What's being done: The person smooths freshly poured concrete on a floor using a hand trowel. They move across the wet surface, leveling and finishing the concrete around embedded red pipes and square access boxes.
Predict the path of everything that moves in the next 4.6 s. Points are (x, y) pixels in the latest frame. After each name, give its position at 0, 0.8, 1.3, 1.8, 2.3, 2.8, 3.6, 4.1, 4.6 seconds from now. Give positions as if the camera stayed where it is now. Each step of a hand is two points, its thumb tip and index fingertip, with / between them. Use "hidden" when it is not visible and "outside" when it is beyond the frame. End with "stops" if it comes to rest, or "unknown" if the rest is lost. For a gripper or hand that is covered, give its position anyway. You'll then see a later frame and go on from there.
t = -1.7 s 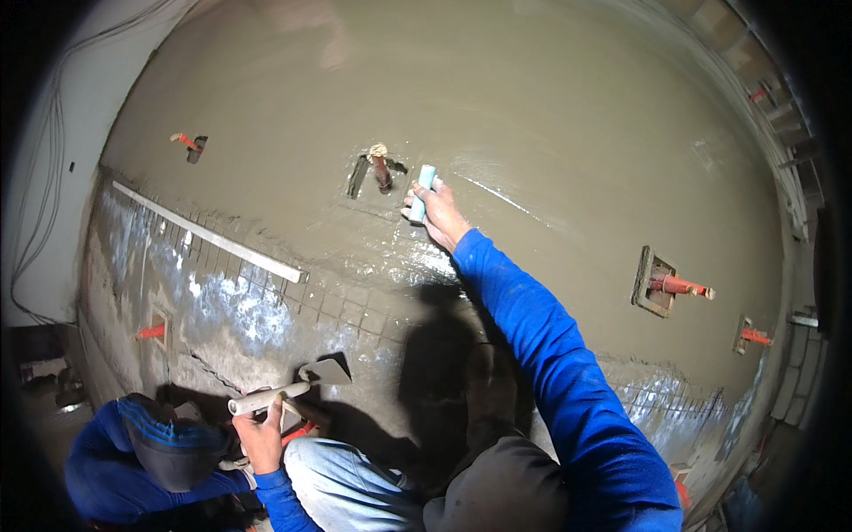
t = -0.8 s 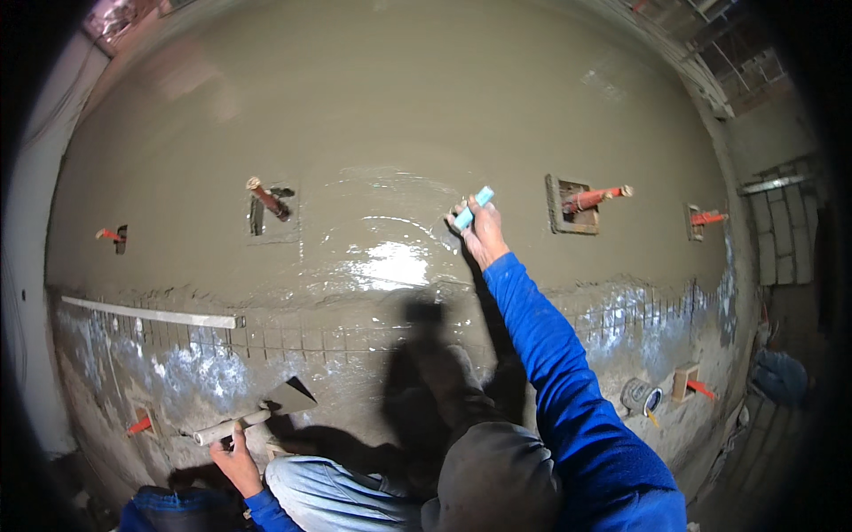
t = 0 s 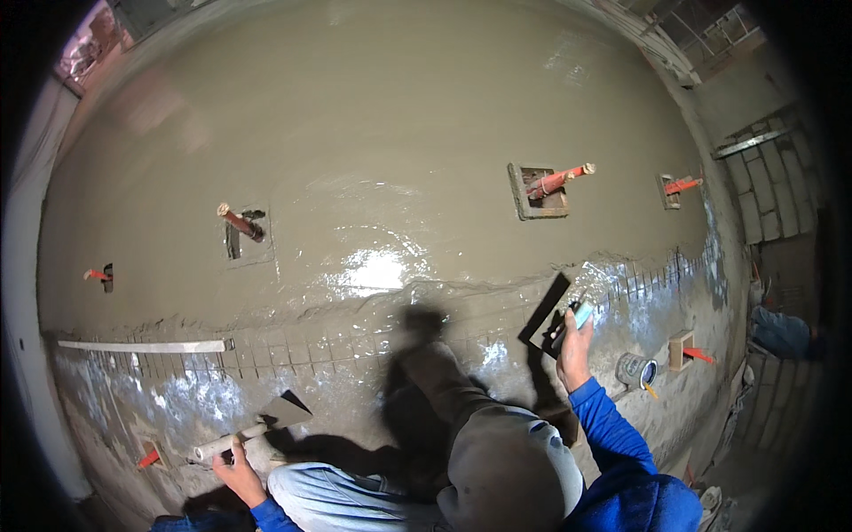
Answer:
flat finishing trowel with light blue handle: (564, 322) (514, 207) (486, 159) (331, 208) (366, 318) (505, 241) (454, 204) (287, 342) (490, 237)
left hand: (233, 439)/(229, 443) (233, 440)/(228, 442) (239, 449)/(235, 458) (246, 455)/(241, 467) (243, 448)/(240, 463) (238, 447)/(238, 457) stops
right hand: (570, 315)/(575, 311) (510, 209)/(513, 211) (478, 156)/(482, 162) (336, 216)/(340, 209) (376, 326)/(374, 316) (499, 242)/(503, 242) (451, 205)/(455, 207) (296, 345)/(298, 336) (483, 239)/(485, 236)

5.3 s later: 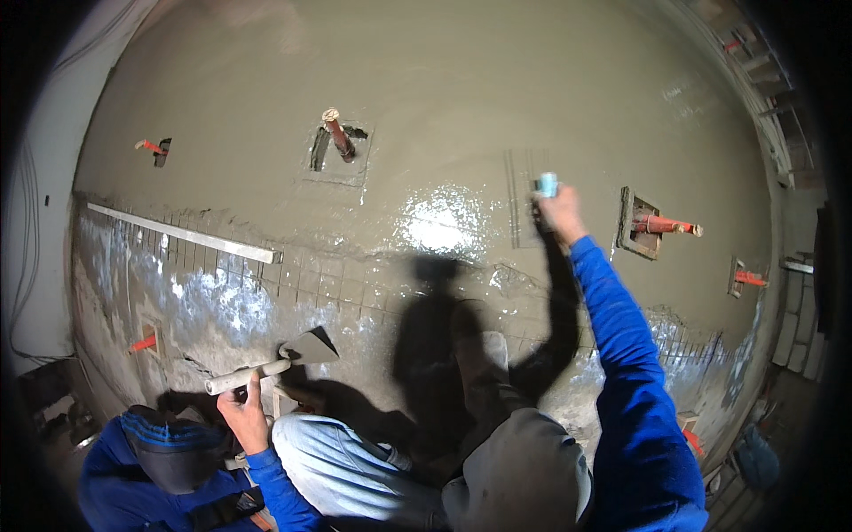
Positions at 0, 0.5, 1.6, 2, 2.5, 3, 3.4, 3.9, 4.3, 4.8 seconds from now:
flat finishing trowel with light blue handle: (538, 193) (457, 244) (652, 302) (633, 299) (562, 269) (420, 233) (366, 279) (391, 298) (426, 301) (426, 301)
left hand: (249, 375)/(244, 393) (247, 379)/(241, 390) (243, 356)/(241, 358) (243, 357)/(241, 359) (243, 370)/(244, 378) (250, 384)/(240, 387) (245, 384)/(236, 386) (244, 365)/(242, 378) (247, 373)/(246, 388) (247, 370)/(247, 381)
right hand: (536, 198)/(539, 200) (452, 255)/(455, 250) (650, 301)/(652, 299) (632, 300)/(633, 299) (561, 272)/(564, 272) (419, 242)/(428, 237) (375, 293)/(374, 282) (410, 311)/(406, 301) (495, 280)/(496, 272) (569, 253)/(557, 240)

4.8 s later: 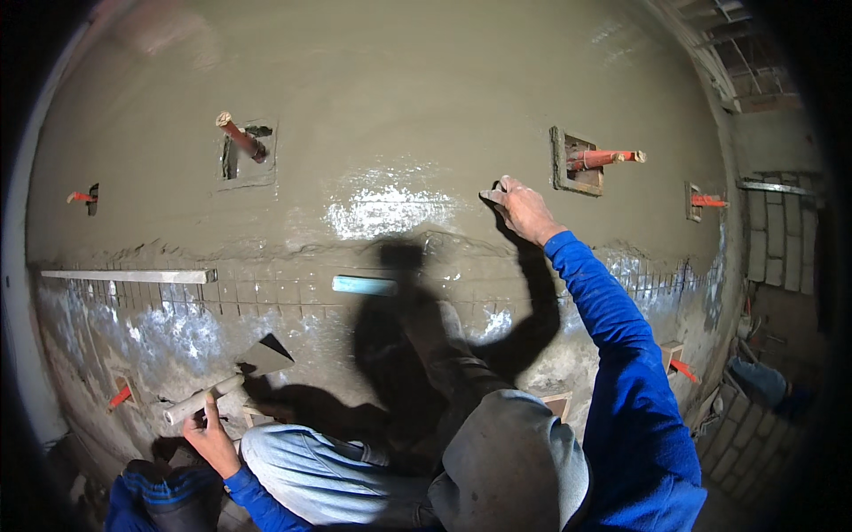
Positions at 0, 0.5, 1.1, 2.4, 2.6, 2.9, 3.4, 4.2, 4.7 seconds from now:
flat finishing trowel with light blue handle: (363, 285) (363, 285) (363, 285) (320, 287) (404, 263) (563, 253) (556, 233) (299, 244) (537, 222)
mason's trowel with white handle: (233, 383) (232, 383) (232, 383) (231, 389) (232, 383) (230, 377) (224, 391) (226, 414) (228, 407)
left hand: (206, 396)/(211, 407) (205, 397)/(209, 405) (205, 396)/(210, 406) (215, 403)/(213, 409) (207, 399)/(206, 404) (208, 390)/(204, 392) (220, 400)/(216, 404) (235, 416)/(228, 411) (227, 417)/(218, 413)
right hand: (504, 205)/(488, 195) (497, 203)/(497, 199) (504, 202)/(508, 200) (329, 301)/(327, 286) (402, 282)/(398, 260) (565, 253)/(569, 251) (548, 227)/(553, 230) (282, 245)/(288, 243) (520, 220)/(525, 220)

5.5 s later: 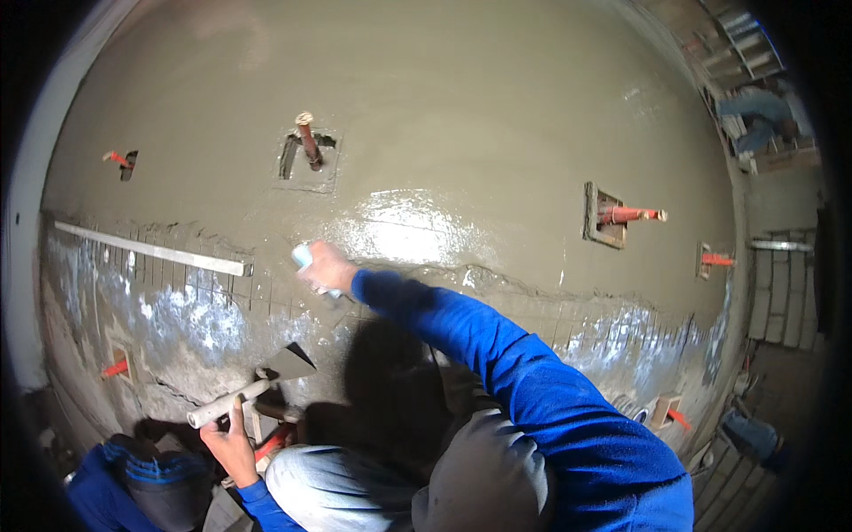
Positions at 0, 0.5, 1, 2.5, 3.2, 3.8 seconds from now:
flat finishing trowel with light blue handle: (304, 261) (450, 268) (582, 258) (602, 258) (594, 344) (582, 353)
mason's trowel with white handle: (254, 388) (250, 384) (253, 370) (250, 367) stops
left hand: (235, 407)/(221, 413) (219, 398)/(216, 405) (222, 376)/(221, 385) (214, 370)/(214, 386) (216, 363)/(212, 367) (221, 361)/(219, 369)
right hand: (302, 275)/(307, 272) (447, 283)/(445, 271) (583, 266)/(589, 260) (610, 267)/(609, 256) (593, 353)/(595, 345) (578, 361)/(578, 353)

